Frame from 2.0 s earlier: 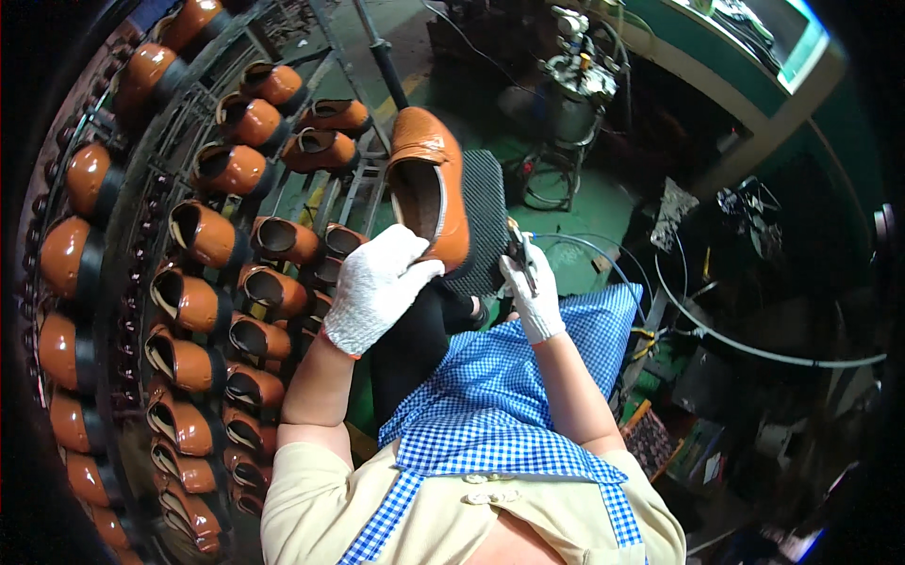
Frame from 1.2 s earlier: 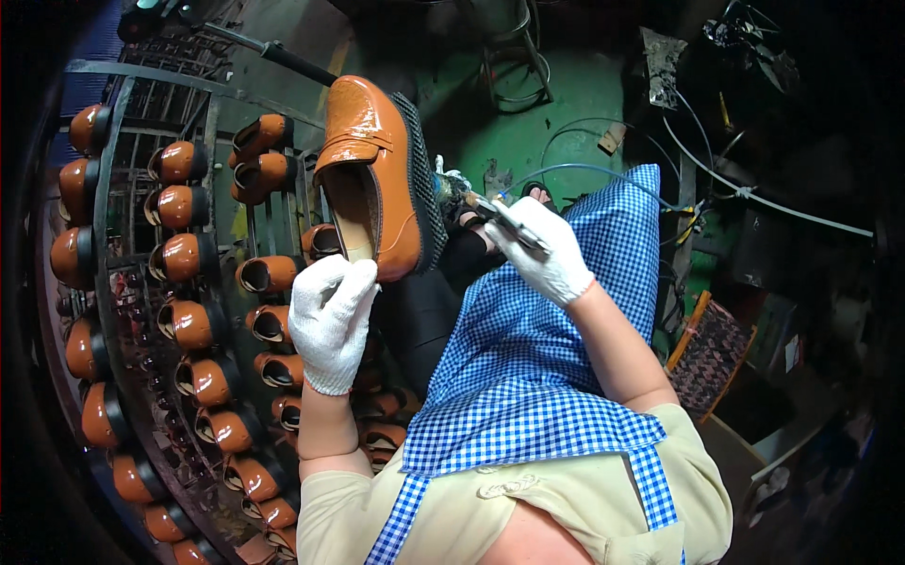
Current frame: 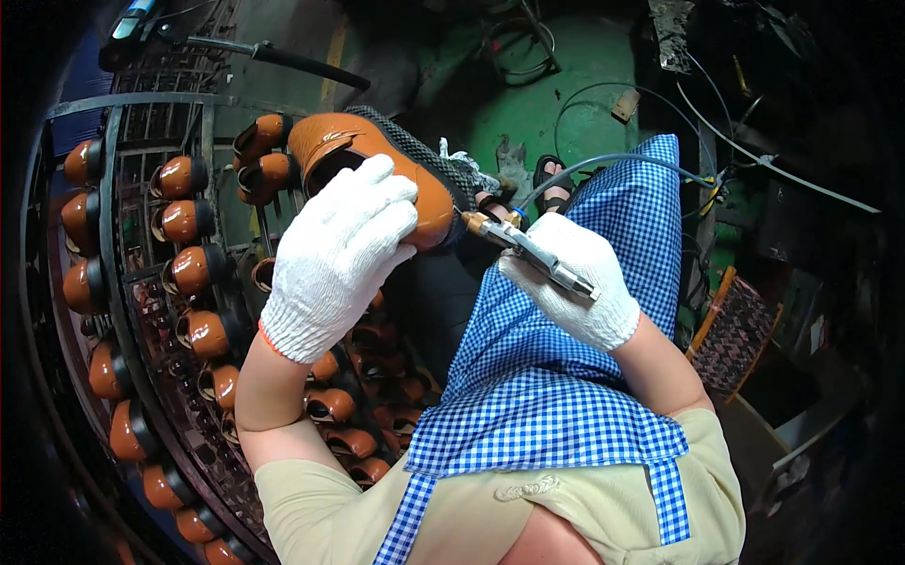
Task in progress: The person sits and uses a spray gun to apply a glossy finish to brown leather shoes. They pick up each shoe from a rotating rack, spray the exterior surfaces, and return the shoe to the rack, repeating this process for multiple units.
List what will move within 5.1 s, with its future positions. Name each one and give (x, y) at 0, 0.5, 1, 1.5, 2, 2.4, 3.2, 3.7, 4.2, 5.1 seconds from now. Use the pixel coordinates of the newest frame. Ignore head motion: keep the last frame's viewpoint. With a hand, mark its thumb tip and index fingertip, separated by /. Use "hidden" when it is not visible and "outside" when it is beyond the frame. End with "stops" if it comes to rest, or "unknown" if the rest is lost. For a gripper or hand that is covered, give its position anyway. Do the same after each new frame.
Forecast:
metal spray gun: (526, 250) (524, 144) (489, 124) (462, 206) (474, 248) (530, 267) (592, 209) (507, 113) (475, 162) (512, 192)
brown leather loafer: (375, 172) (426, 120) (377, 181) (369, 176) (370, 183) (376, 187) (392, 157) (397, 147) (370, 163) (370, 156)
black mesh turntable: (417, 153) (454, 139) (428, 154) (432, 128) (425, 130) (398, 131) (428, 138) (444, 142) (419, 170) (425, 148)
left hand: (397, 249)/(409, 213) (426, 93)/(403, 70) (392, 53)/(364, 52) (307, 104)/(306, 86) (354, 299)/(342, 260) (402, 292)/(440, 253) (480, 180)/(470, 115) (436, 61)/(387, 59) (395, 53)/(340, 58) (364, 50)/(333, 63)
right hand: (504, 267)/(519, 255) (490, 155)/(504, 150) (455, 137)/(470, 131) (437, 220)/(444, 204) (452, 264)/(464, 251) (505, 283)/(523, 273) (558, 218)/(568, 208) (476, 121)/(488, 114) (448, 173)/(464, 170) (496, 205)/(503, 191)

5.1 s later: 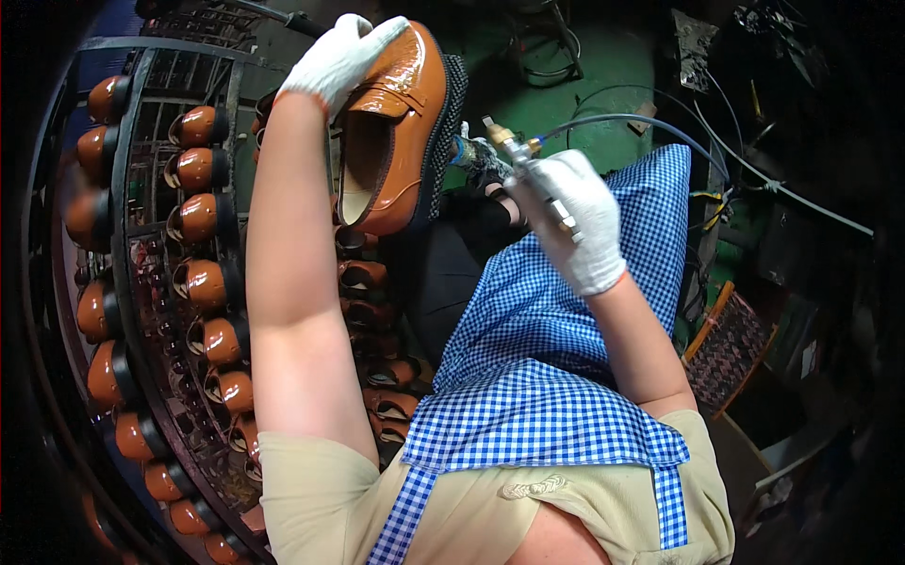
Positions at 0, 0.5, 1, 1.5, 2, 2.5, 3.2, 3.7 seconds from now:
metal spray gun: (532, 177) (550, 155) (530, 145) (535, 147) (537, 145) (516, 162) (526, 207) (501, 225)
brown leather loafer: (393, 130) (370, 138) (286, 197) (278, 192) stops
brown leather loafer: (284, 243) (284, 243) (284, 243) (300, 239) (298, 269) (378, 147) (391, 142) (390, 141)
black mesh turntable: (444, 134) (481, 116) (481, 116) (481, 116) (481, 116) (481, 116) (437, 145) (422, 141)
left hand: (400, 27)/(366, 38) (404, 242)/(384, 220) (330, 182)/(324, 194) (295, 203)/(277, 210) (340, 274)/(332, 275) (431, 240)/(413, 223) (373, 270)/(382, 250) (371, 271)/(373, 248)
right hand: (515, 188)/(523, 175) (531, 161)/(531, 154) (508, 162)/(522, 152) (512, 167)/(527, 154) (513, 159)/(523, 149) (495, 181)/(504, 161) (506, 219)/(514, 201) (481, 239)/(489, 226)

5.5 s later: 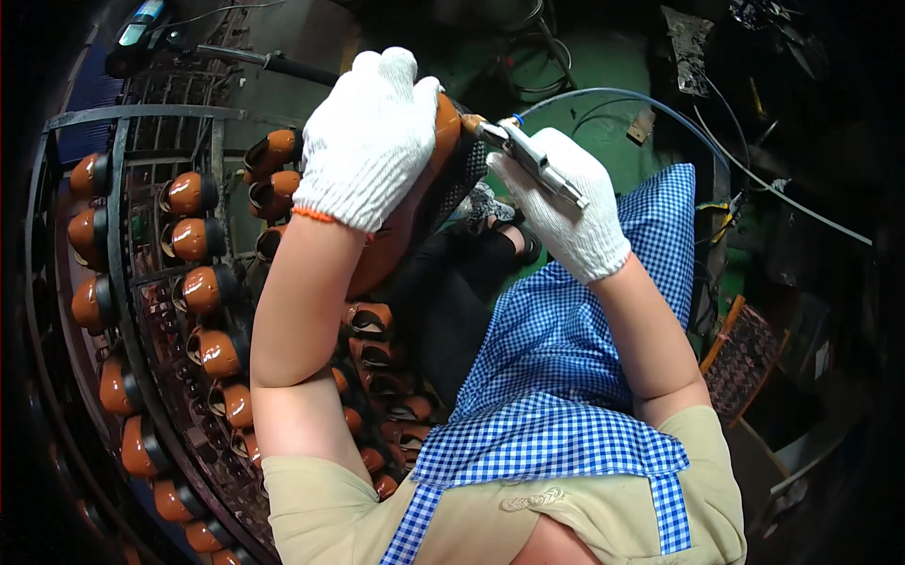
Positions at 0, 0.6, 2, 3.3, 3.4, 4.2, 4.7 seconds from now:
metal spray gun: (529, 158) (488, 183) (518, 281) (561, 179) (555, 169) (477, 217) (463, 277)
brown leather loafer: (410, 184) (386, 210) (379, 221) (449, 137) (450, 131) (376, 205) (369, 208)
black mesh turntable: (458, 172) (449, 162) (413, 159) hidden hidden (426, 197) (416, 176)
left hand: (427, 85)/(402, 79) (388, 67)/(357, 73) (397, 339)/(395, 309) (479, 144)/(437, 118) (476, 129)/(430, 113) (401, 84)/(351, 90) (390, 82)/(340, 89)
right hand: (493, 169)/(507, 164) (458, 194)/(468, 181) (488, 297)/(502, 284) (531, 191)/(540, 177) (525, 180)/(534, 168) (451, 226)/(463, 212) (444, 286)/(451, 265)

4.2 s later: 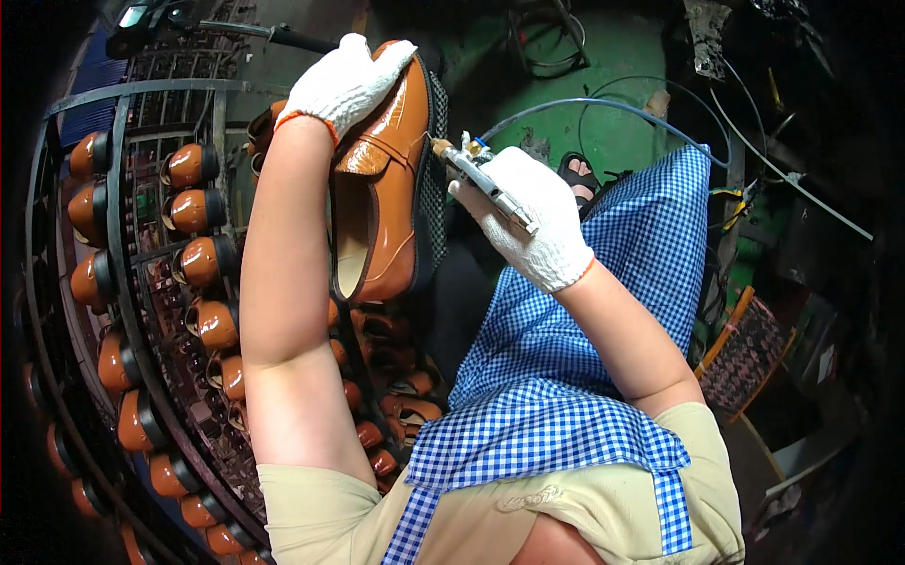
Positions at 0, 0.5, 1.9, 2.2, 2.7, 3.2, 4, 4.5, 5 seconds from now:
metal spray gun: (484, 184) (468, 246) (529, 175) (532, 205) (523, 263) (516, 264) (526, 167) (522, 147) (539, 142)
brown leather loafer: (379, 172) (373, 176) (383, 174) (377, 179) (373, 181) (373, 181) (338, 254) (306, 240) (305, 241)
black mesh turntable: (433, 167) (423, 146) stops
left hand: (406, 48)/(356, 56) (395, 47)/(344, 56) (441, 269)/(422, 252) (425, 281)/(408, 265) (420, 284)/(403, 275) (418, 286)/(401, 277) (388, 363)/(365, 350) (333, 229)/(330, 236) (341, 285)/(323, 288)
right hand: (456, 192)/(469, 178) (447, 256)/(455, 233) (524, 183)/(531, 172) (521, 222)/(524, 211) (497, 283)/(505, 268) (488, 283)/(498, 267) (510, 189)/(512, 170) (502, 173)/(515, 153) (517, 154)/(527, 154)

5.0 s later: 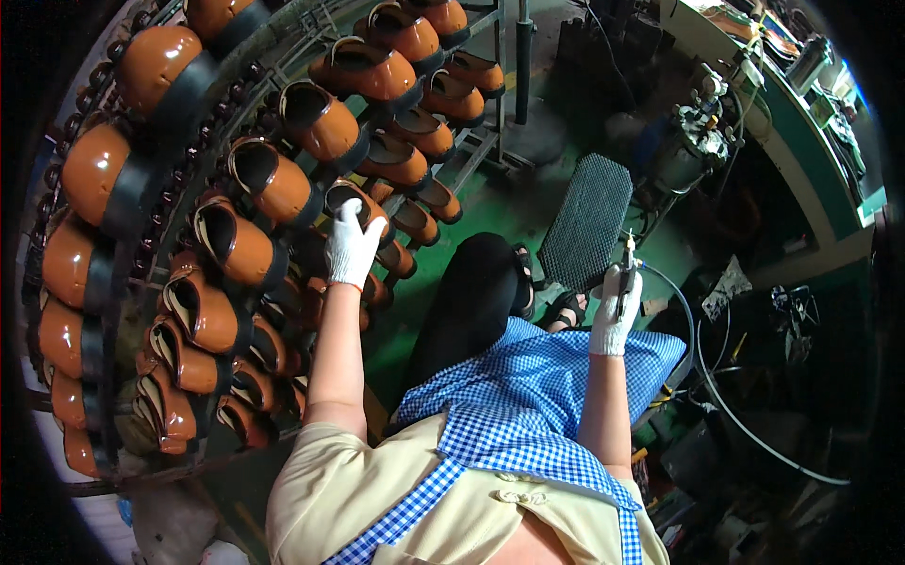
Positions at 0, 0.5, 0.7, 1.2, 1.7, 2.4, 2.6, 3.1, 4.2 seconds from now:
metal spray gun: (626, 271) (620, 278) (626, 285) (645, 313) (619, 301) (608, 302) (605, 299) (612, 290) (614, 295)
brown leather loafer: (392, 161) (399, 153) (400, 162) (535, 213) (539, 214) (543, 215) (544, 217) (543, 215) (475, 205)
left hand: (379, 221)/(357, 207) (424, 159)/(402, 160) (427, 162)/(408, 165) (559, 230)/(538, 236) (564, 236)/(578, 222) (561, 232)/(574, 220) (567, 236)/(573, 225) (568, 236)/(559, 214) (490, 255)/(459, 248)
right hand: (611, 266)/(610, 270) (606, 273)/(610, 275) (613, 285)/(616, 281) (625, 314)/(635, 302) (600, 303)/(610, 293) (589, 297)/(600, 292) (585, 296)/(596, 289) (597, 286)/(605, 285) (597, 292)/(602, 283)

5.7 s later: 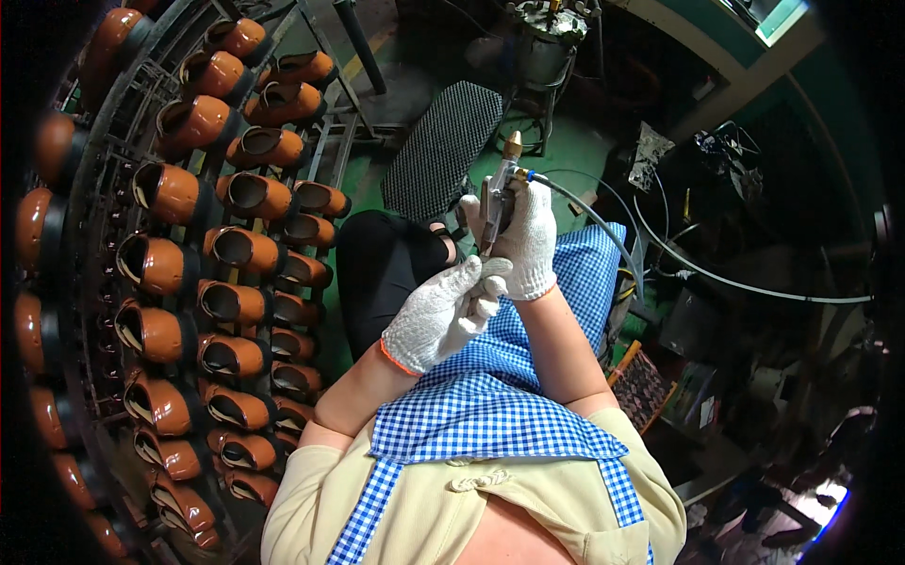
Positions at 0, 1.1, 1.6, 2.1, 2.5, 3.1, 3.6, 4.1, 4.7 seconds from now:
metal spray gun: (499, 195) (498, 207) (521, 171) (509, 162) (504, 171) (498, 209) (487, 228) (506, 244) (493, 241)
brown leather loafer: (243, 250) (243, 250) (243, 250) (237, 248) (291, 230) (451, 115) (456, 124) (456, 135) (451, 137)
left hand: (463, 259)/(503, 267) (475, 271)/(503, 279) (280, 239)/(244, 225) (258, 243)/(252, 257) (359, 313)/(328, 309) (407, 238)/(417, 197) (380, 248)/(394, 219) (364, 246)/(380, 224) (358, 251)/(380, 228)
right hand: (477, 203)/(490, 181) (473, 213)/(496, 199) (488, 181)/(506, 178) (486, 172)/(499, 163) (482, 181)/(495, 166) (484, 221)/(495, 205) (473, 236)/(486, 227) (484, 252)/(490, 237) (472, 246)/(480, 238)

